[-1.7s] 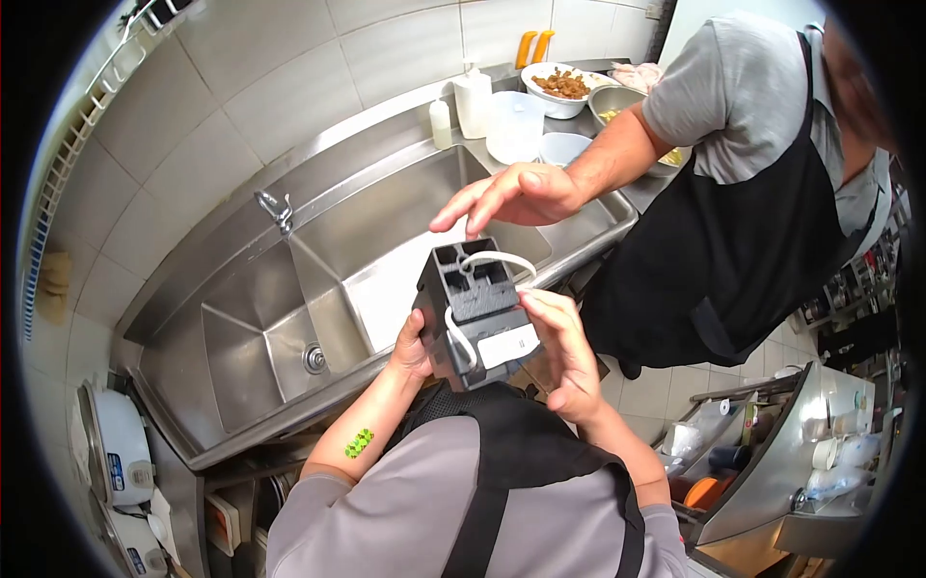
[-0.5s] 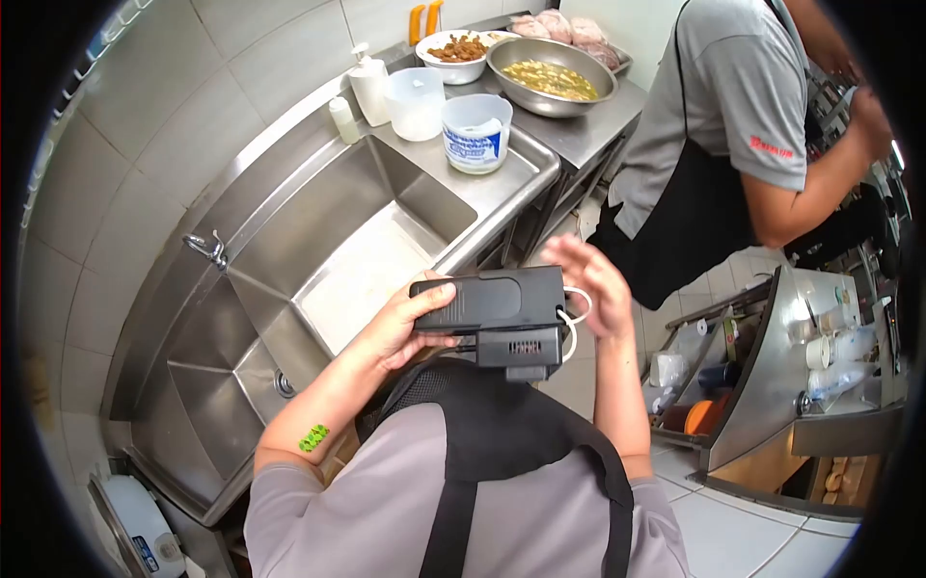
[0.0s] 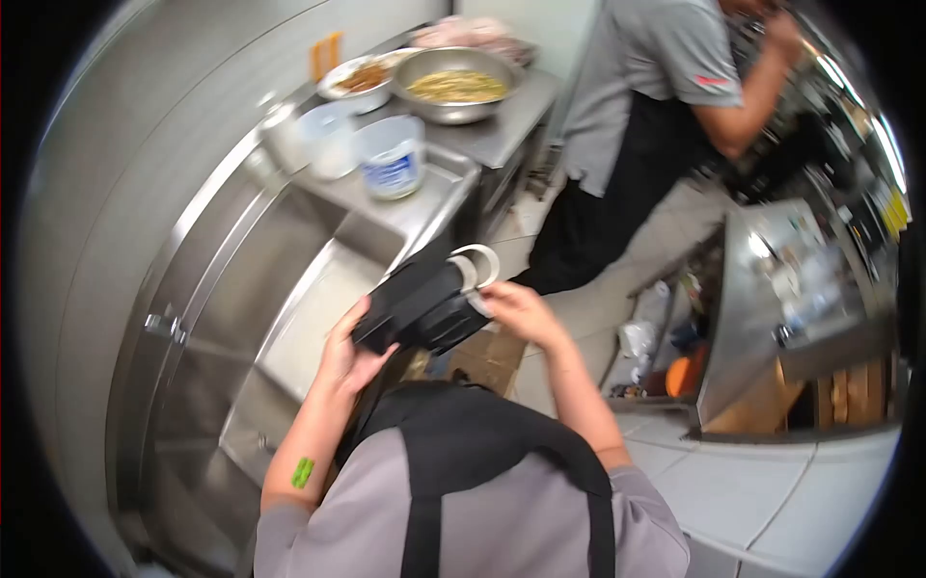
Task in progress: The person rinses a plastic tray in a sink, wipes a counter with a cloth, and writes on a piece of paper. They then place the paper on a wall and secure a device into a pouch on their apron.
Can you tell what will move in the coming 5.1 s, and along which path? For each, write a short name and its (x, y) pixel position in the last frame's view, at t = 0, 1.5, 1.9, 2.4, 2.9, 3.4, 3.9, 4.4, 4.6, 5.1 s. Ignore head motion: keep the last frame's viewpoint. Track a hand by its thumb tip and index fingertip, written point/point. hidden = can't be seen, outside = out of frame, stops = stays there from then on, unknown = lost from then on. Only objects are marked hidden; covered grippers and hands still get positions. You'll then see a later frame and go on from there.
black electronic device with white cables: (422, 303) (503, 298) (473, 320) (432, 341) (428, 371) (398, 390) (386, 406) (380, 410) (381, 414) (368, 423)
left hand: (361, 300)/(379, 302) (392, 412)/(398, 386) (438, 395)/(443, 377) (406, 393)/(409, 359) (389, 414)/(385, 389) (379, 437)/(362, 418) (400, 388)/(412, 387) (409, 366)/(407, 366) (392, 364)/(384, 359) (339, 434)/(328, 421)
right hand: (484, 308)/(473, 293) (517, 297)/(507, 284) (486, 317)/(479, 303) (457, 385)/(439, 347) (442, 311)/(427, 339) (439, 399)/(394, 366) (416, 413)/(372, 386) (409, 421)/(363, 391) (418, 419)/(368, 391) (425, 416)/(378, 385)

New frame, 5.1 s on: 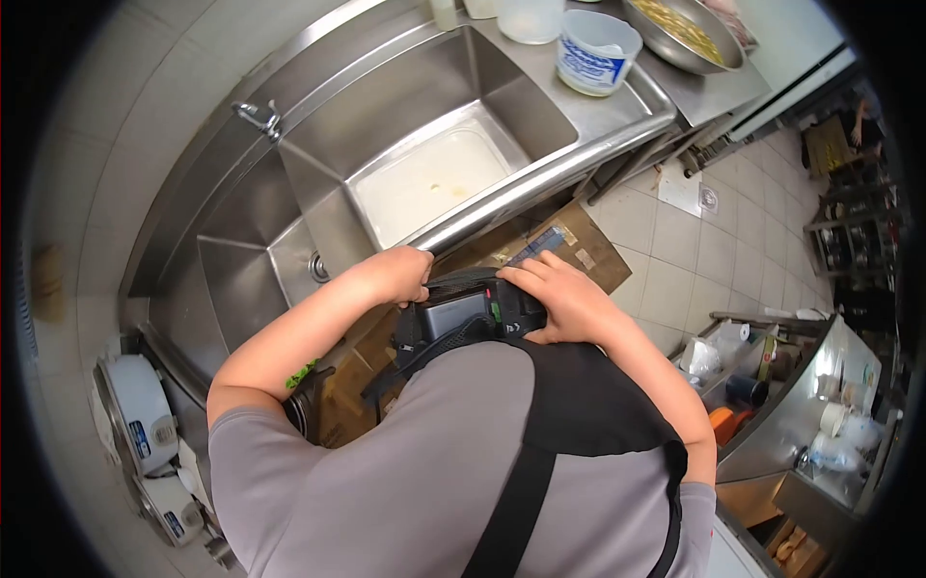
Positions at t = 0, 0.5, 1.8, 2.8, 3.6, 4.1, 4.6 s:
black electronic device with white cables: (470, 311) (483, 310) (508, 313) (501, 300) (481, 305) (475, 301) (463, 316)
left hand: (421, 303)/(416, 285) (490, 255)/(493, 243) (514, 273)/(511, 268) (459, 352)/(450, 344) (435, 313)/(428, 304) (436, 281)/(440, 266) (381, 354)/(372, 328)
right hand: (534, 333)/(506, 276) (511, 333)/(488, 279) (557, 330)/(570, 321) (563, 315)/(571, 320) (553, 347)/(547, 340) (547, 328)/(534, 330) (550, 350)/(552, 346)

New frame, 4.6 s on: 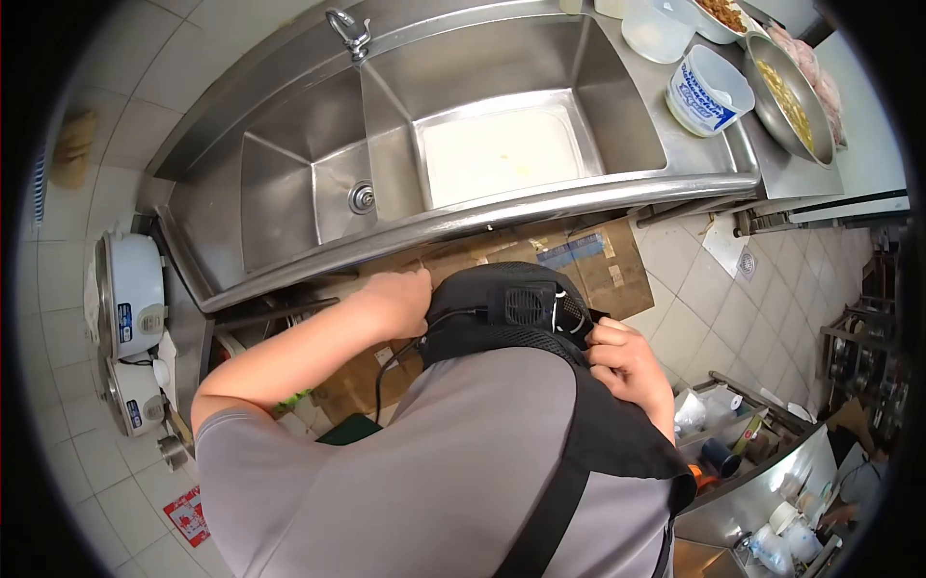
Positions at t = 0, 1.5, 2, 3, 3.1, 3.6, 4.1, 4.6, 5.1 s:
black electronic device with white cables: (521, 305) (542, 293) (549, 291) (537, 288) (537, 291) (536, 298) (512, 305) (556, 302) (567, 247)
left hand: (419, 314)/(419, 284) (486, 287)/(451, 306) (441, 312)/(422, 310) (562, 248)/(545, 272) (564, 274)/(554, 280) (560, 284)/(562, 291) (544, 288)/(543, 295) (562, 283)/(558, 290) (610, 216)/(622, 222)
right hand: (594, 367)/(598, 364) (597, 350)/(602, 339) (603, 326)/(608, 315) (584, 312)/(586, 295) (581, 324)/(585, 295) (577, 328)/(590, 289) (557, 330)/(558, 288) (621, 343)/(615, 284) (634, 291)/(651, 194)

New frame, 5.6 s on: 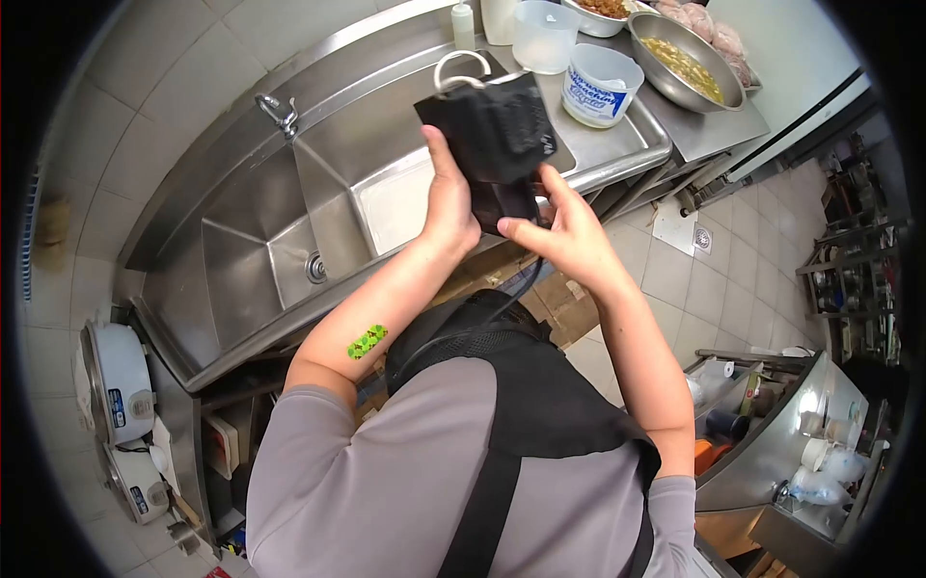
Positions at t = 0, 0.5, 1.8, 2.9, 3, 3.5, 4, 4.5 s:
black electronic device with white cables: (492, 142) (547, 252) (431, 321) (469, 323) (465, 319) (466, 323) (471, 326) (445, 329)
left hand: (422, 128)/(489, 127) (454, 314)/(455, 291) (507, 306)/(520, 305) (514, 308)/(518, 305) (504, 318)/(511, 311) (502, 337)/(507, 309) (496, 331)/(497, 307) (387, 386)/(382, 382)
right hand: (507, 226)/(517, 164) (566, 309)/(565, 256) (483, 332)/(478, 322) (524, 336)/(531, 334) (521, 330)/(525, 329) (513, 328)/(525, 334) (515, 339)/(524, 338) (493, 293)/(489, 277)

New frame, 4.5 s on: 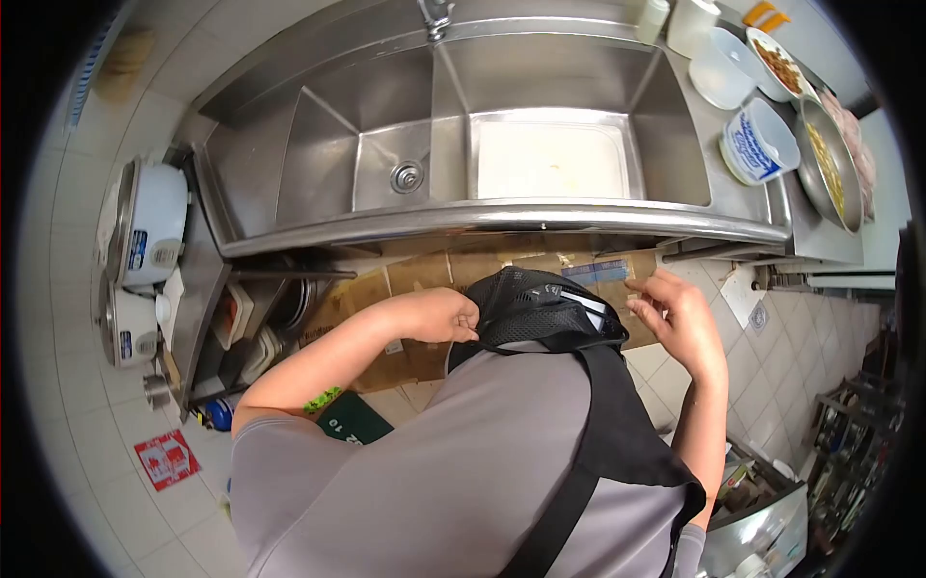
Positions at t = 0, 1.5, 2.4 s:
left hand: (473, 344)/(465, 336) (528, 333)/(536, 311) (433, 290)/(417, 293)
right hand: (633, 306)/(635, 289) (602, 358)/(610, 359) (588, 305)/(580, 297)

